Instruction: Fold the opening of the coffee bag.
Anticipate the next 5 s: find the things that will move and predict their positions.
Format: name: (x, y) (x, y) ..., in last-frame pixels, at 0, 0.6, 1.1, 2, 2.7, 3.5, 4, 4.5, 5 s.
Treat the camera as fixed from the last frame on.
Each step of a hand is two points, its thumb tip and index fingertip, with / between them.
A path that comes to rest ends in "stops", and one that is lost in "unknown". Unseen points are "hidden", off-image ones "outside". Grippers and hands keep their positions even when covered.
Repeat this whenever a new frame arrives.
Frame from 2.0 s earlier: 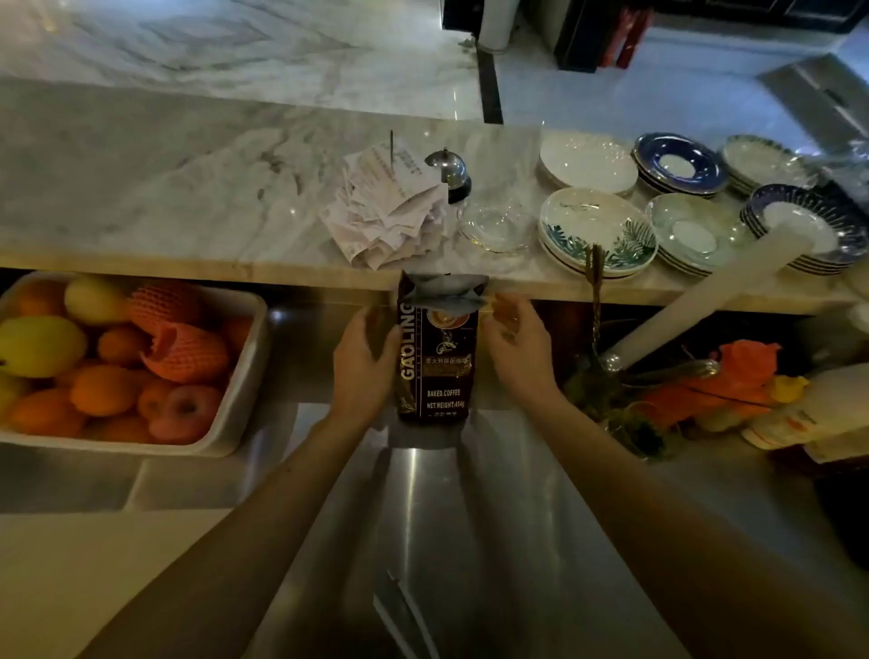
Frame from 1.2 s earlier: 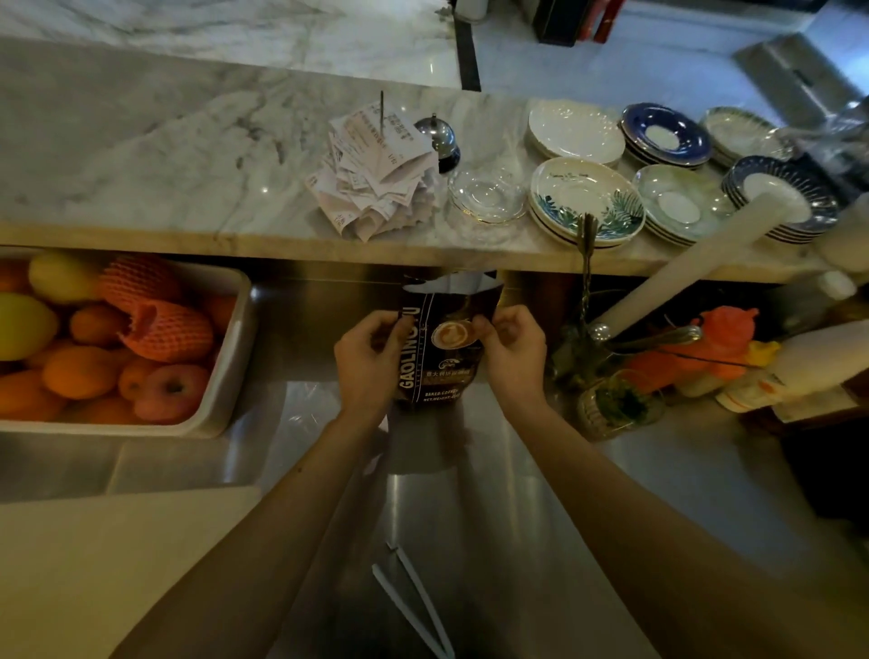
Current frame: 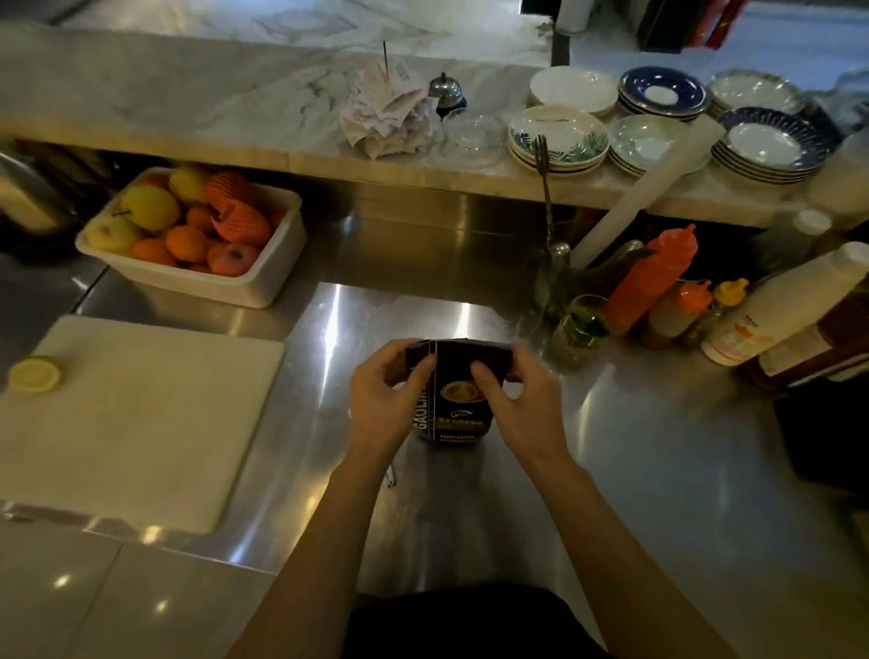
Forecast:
black coffee bag: (456, 391) (444, 398) (448, 401) (455, 396) (451, 414) (450, 414) (446, 414) (449, 422) (450, 420)
left hand: (429, 358)/(428, 349) (439, 362)/(437, 358) (418, 366)/(432, 356) (422, 359)/(440, 347) (401, 380)/(427, 371) (431, 385)/(427, 375) (432, 385)/(436, 375) (442, 393)/(448, 390) (437, 390)/(440, 390)
right hand: (479, 362)/(486, 361) (470, 346)/(466, 350) (482, 360)/(476, 359) (490, 377)/(483, 356) (504, 390)/(484, 380) (503, 393)/(482, 381) (457, 379)/(452, 375) (462, 390)/(463, 390) (487, 386)/(477, 385)

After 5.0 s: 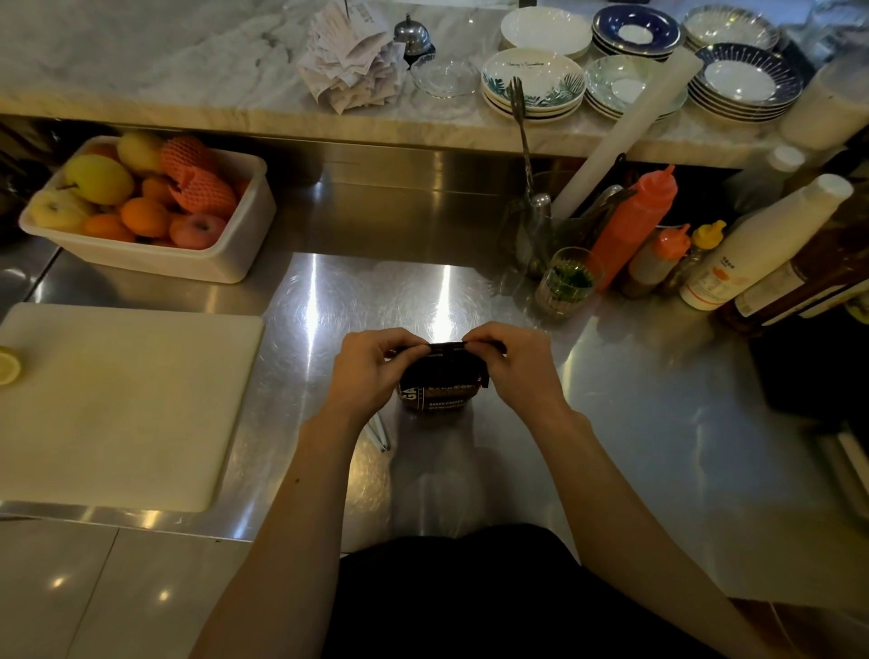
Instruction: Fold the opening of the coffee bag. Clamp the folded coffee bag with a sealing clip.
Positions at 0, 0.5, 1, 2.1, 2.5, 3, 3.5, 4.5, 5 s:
black coffee bag: (440, 378) (440, 375) (442, 376) (445, 374) (443, 372) (446, 371) (379, 350) (219, 420) (349, 403)
light blue sealing clip: (376, 431) (376, 431) (376, 431) (376, 431) (376, 431) (376, 431) (376, 431) (328, 406) (421, 358)
left hand: (425, 348)/(428, 348) (411, 347)/(415, 344) (423, 357)/(423, 352) (421, 360)/(425, 347) (408, 356)/(423, 342) (431, 348)/(432, 341) (347, 340)/(348, 327) (201, 415)/(195, 400) (329, 392)/(331, 379)
right hand: (475, 341)/(465, 341) (487, 338)/(476, 334) (489, 340)/(476, 328) (475, 361)/(479, 358) (479, 354)/(486, 355) (482, 331)/(476, 336) (432, 316)/(433, 295) (378, 432)/(386, 431) (475, 385)/(478, 379)

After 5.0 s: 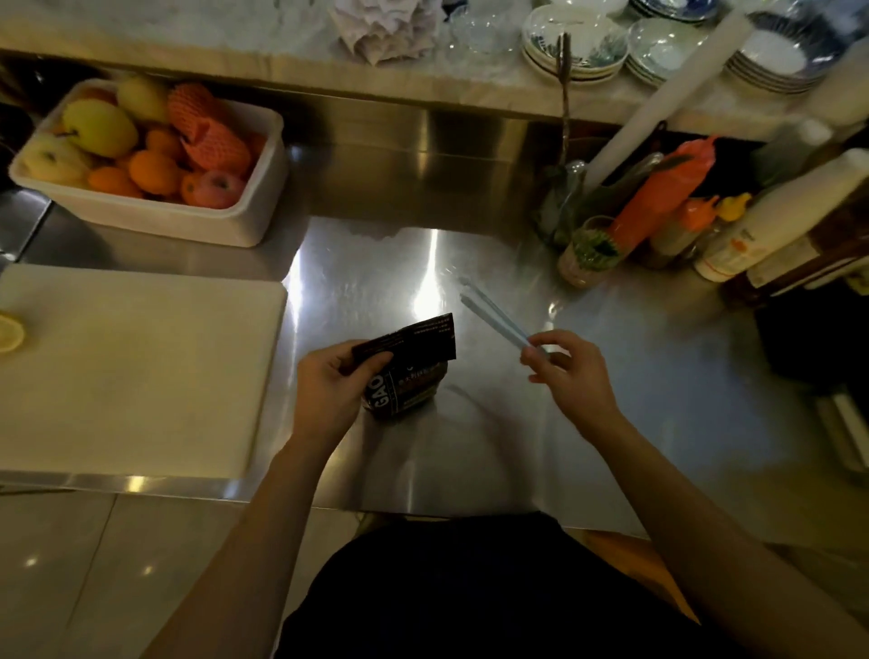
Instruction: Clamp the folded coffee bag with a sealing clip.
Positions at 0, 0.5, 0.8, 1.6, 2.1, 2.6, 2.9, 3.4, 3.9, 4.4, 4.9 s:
black coffee bag: (406, 367) (467, 369) (465, 373) (461, 373) (462, 374) (462, 374) (461, 375) (462, 374) (462, 377) (455, 377) (455, 376)
light blue sealing clip: (500, 319) (536, 333) (499, 341) (465, 343) (466, 346) (467, 348) (466, 347) (466, 349) (468, 352) (455, 354) (459, 351)
left hand: (386, 356)/(386, 343) (445, 353)/(444, 343) (441, 359)/(436, 341) (443, 357)/(439, 341) (432, 355)/(422, 339) (431, 357)/(425, 344) stops
right hand: (525, 350)/(527, 345) (546, 346)/(542, 335) (515, 341)/(510, 329) (486, 341)/(485, 326) (491, 343)/(489, 331) (492, 343)/(490, 332) (492, 344)/(490, 332) (493, 344)/(490, 333) (492, 346)/(486, 332) (443, 357)/(426, 341) (444, 354)/(435, 343)

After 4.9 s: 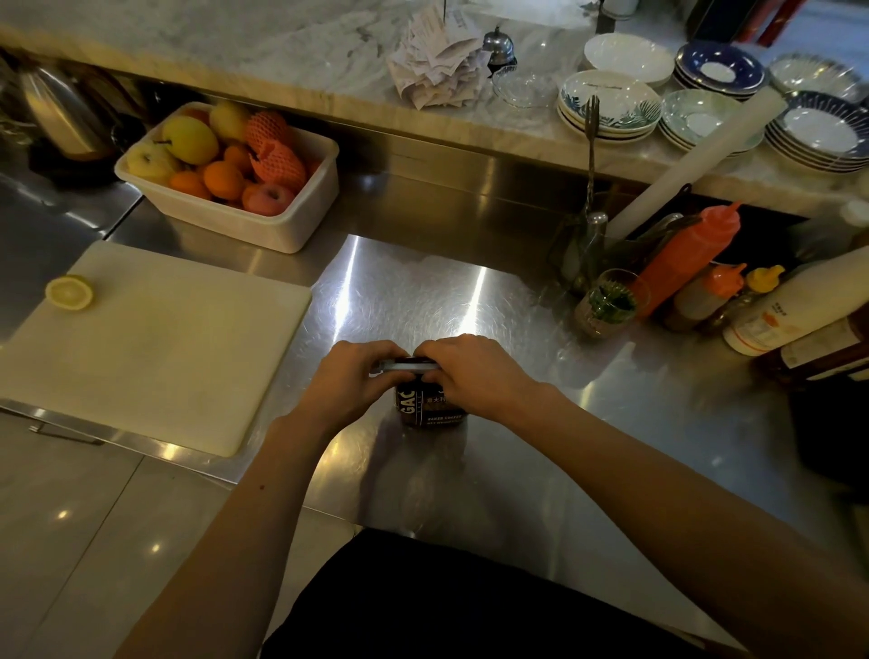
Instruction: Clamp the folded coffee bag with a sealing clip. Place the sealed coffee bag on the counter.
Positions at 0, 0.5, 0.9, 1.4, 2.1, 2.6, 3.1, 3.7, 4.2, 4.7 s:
black coffee bag: (430, 394) (439, 394) (438, 393) (437, 387) (396, 373) (316, 397) (173, 651) outside hidden hidden
light blue sealing clip: (426, 365) (431, 364) (432, 369) (431, 355) (394, 341) (302, 367) (120, 639) outside hidden hidden
left hand: (409, 370)/(410, 360) (409, 369)/(411, 357) (406, 375)/(406, 362) (400, 367)/(400, 353) (360, 355)/(361, 342) (270, 394)/(264, 378) outside outside unknown
right hand: (424, 370)/(418, 359) (453, 365)/(448, 355) (474, 368)/(467, 357) (478, 363)/(475, 347) (437, 353)/(431, 340) (351, 364)/(342, 348) (191, 574)/(166, 566) outside unknown

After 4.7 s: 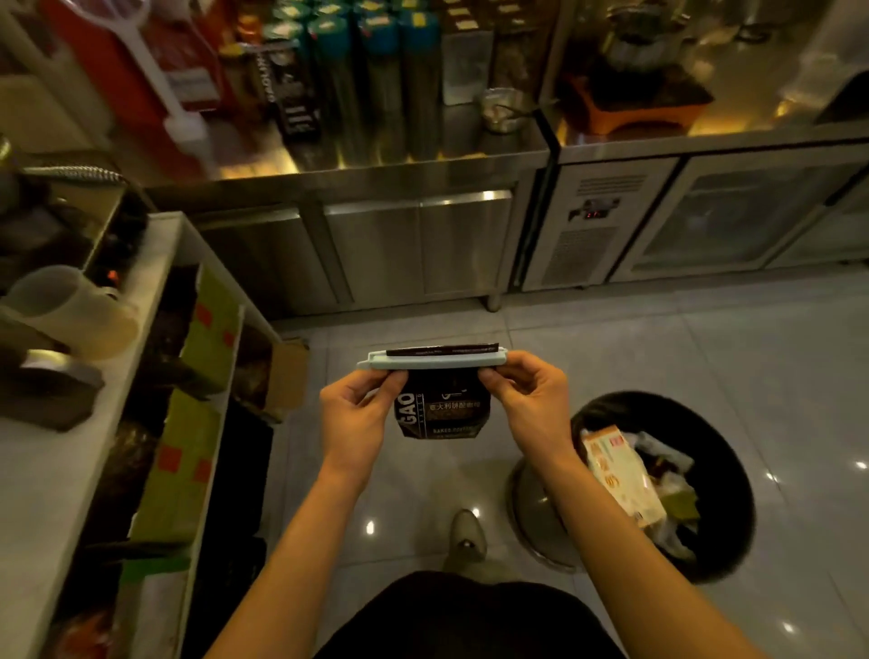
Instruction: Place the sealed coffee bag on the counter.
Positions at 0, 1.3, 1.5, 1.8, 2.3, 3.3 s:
black coffee bag: (443, 395) (326, 114) (314, 96) (304, 91) (284, 95) (281, 96)
light blue sealing clip: (434, 359) (317, 97) (305, 83) (293, 76) (278, 80) (275, 75)
left hand: (401, 375)/(406, 364) (301, 104)/(298, 92) (290, 95)/(288, 85) (279, 84)/(276, 79) (264, 85)/(262, 80) (263, 80)/(264, 78)
right hand: (481, 373)/(481, 357) (345, 100)/(341, 93) (333, 89)/(329, 79) (321, 80)/(319, 74) (303, 83)/(302, 80) (299, 79)/(301, 83)

